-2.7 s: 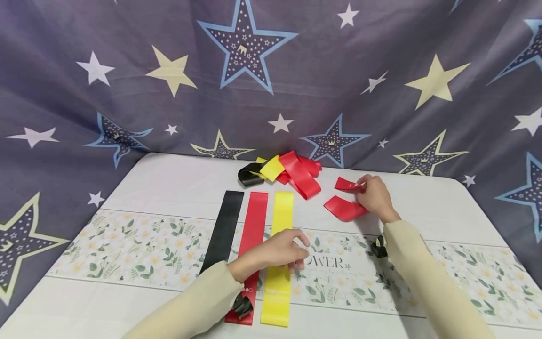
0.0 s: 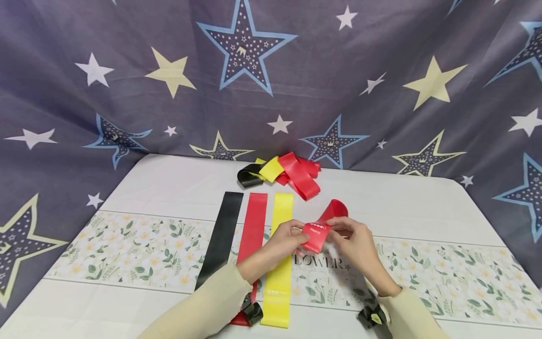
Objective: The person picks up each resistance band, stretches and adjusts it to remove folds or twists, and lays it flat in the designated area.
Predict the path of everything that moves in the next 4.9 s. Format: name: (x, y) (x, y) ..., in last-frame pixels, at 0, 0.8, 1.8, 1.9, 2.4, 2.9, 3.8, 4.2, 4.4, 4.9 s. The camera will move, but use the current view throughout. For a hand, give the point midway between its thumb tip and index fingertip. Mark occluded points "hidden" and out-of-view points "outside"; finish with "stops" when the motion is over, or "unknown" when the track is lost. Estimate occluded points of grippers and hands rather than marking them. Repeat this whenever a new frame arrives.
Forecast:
red resistance band: (326, 221) (330, 230) (329, 237) (329, 239) (341, 251) (334, 248) (324, 257) (319, 258) (317, 261) (312, 258)
left hand: (304, 232) (308, 237) (310, 244) (311, 246) (322, 268) (308, 272) (304, 313) (302, 321) stops
right hand: (323, 226) (319, 239) (334, 231) (336, 228) (338, 217) (345, 205) (334, 200) (323, 199) (317, 200) (308, 196)

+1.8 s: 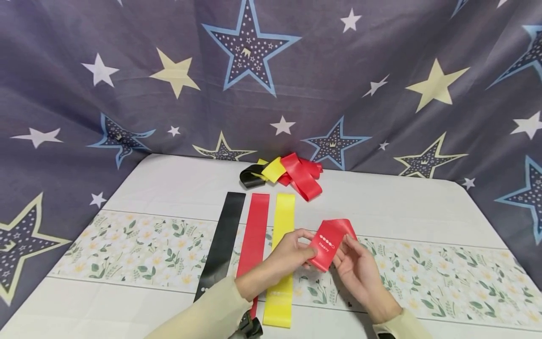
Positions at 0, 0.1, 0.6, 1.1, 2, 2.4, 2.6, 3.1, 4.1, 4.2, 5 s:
red resistance band: (332, 237) (332, 239) (343, 252) (337, 248) (327, 257) (322, 258) (320, 261) (314, 259) stops
left hand: (313, 245) (314, 247) (324, 269) (311, 273) (306, 313) (305, 322) (305, 327) (302, 324) (299, 327) (299, 326) (293, 293)
right hand: (337, 231) (338, 228) (340, 218) (348, 206) (336, 201) (325, 200) (319, 201) (310, 197) (311, 190) (309, 190) (304, 172)

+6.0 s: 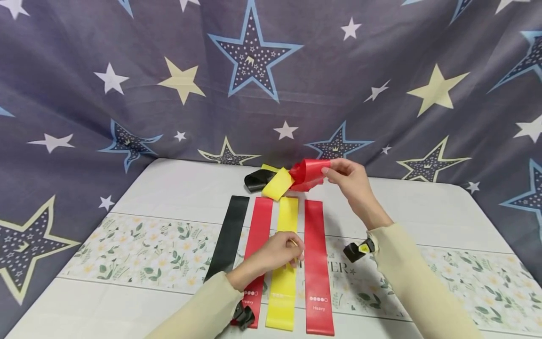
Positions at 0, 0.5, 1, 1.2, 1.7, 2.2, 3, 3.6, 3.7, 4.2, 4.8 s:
red resistance band: (313, 171) (305, 196) (312, 199) (316, 190) (315, 163) (323, 172) (329, 192) (327, 209) (329, 207) (333, 206) (319, 211)
left hand: (298, 249) (295, 228) (302, 203) (305, 195) (300, 182) (308, 203) (313, 206) (319, 192) (321, 190) (334, 165) (311, 158)
right hand: (318, 169) (315, 202) (319, 204) (322, 190) (321, 144) (326, 137) (332, 173) (324, 201) (323, 194) (342, 187) (314, 222)

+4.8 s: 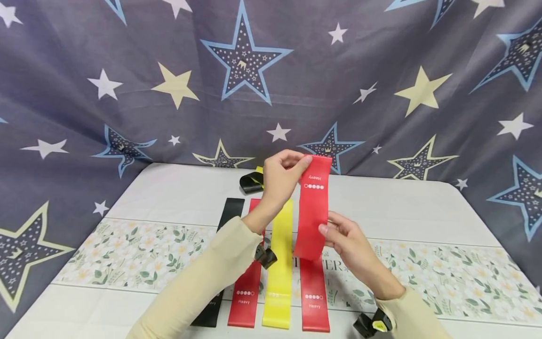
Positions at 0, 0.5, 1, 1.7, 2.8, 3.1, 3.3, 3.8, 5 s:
red resistance band: (313, 209) (304, 229) (300, 228) (307, 223) (331, 225) (332, 230) (334, 234) (341, 242) (342, 260)
left hand: (304, 158) (281, 162) (274, 161) (258, 175) (270, 239) (279, 259) (288, 274) (326, 316) (344, 338)
right hand: (308, 220) (301, 245) (299, 271) (326, 265) (367, 210) (368, 203) (365, 197) (346, 189) (329, 202)

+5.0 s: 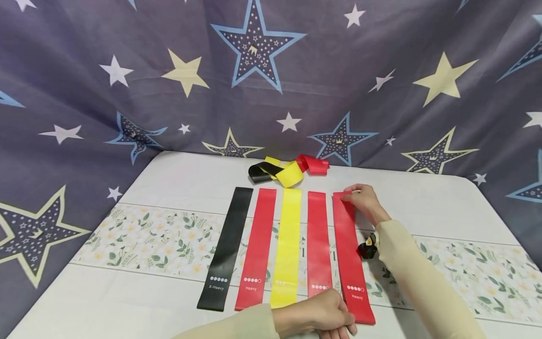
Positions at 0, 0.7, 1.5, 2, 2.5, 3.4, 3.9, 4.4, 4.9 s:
red resistance band: (349, 254) (350, 257) (347, 272) stops
yellow resistance band: (290, 174) (290, 174) (290, 174) (290, 174) (290, 174) (292, 174) (297, 175) (298, 167) (301, 156)
left hand: (348, 329) (346, 327) (305, 253) (279, 222) (270, 187) (279, 176) (293, 174) stops
right hand: (338, 195) (345, 195) (335, 186) (311, 184) (299, 182) (291, 185) (299, 180) (306, 165) (315, 147)

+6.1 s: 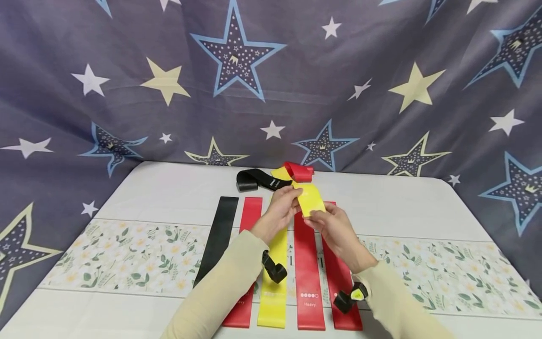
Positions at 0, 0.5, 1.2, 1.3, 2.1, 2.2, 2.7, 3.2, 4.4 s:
yellow resistance band: (307, 195) (301, 207) (302, 222) (302, 225) (315, 246) (319, 248) (338, 256) (362, 264) (364, 262)
left hand: (297, 188) (292, 194) (294, 192) (294, 191) (303, 196) (307, 195) (327, 199) (342, 207) (326, 202)
right hand: (307, 206) (297, 226) (292, 249) (291, 252) (308, 290) (314, 294) (335, 309) (362, 315) (375, 301)

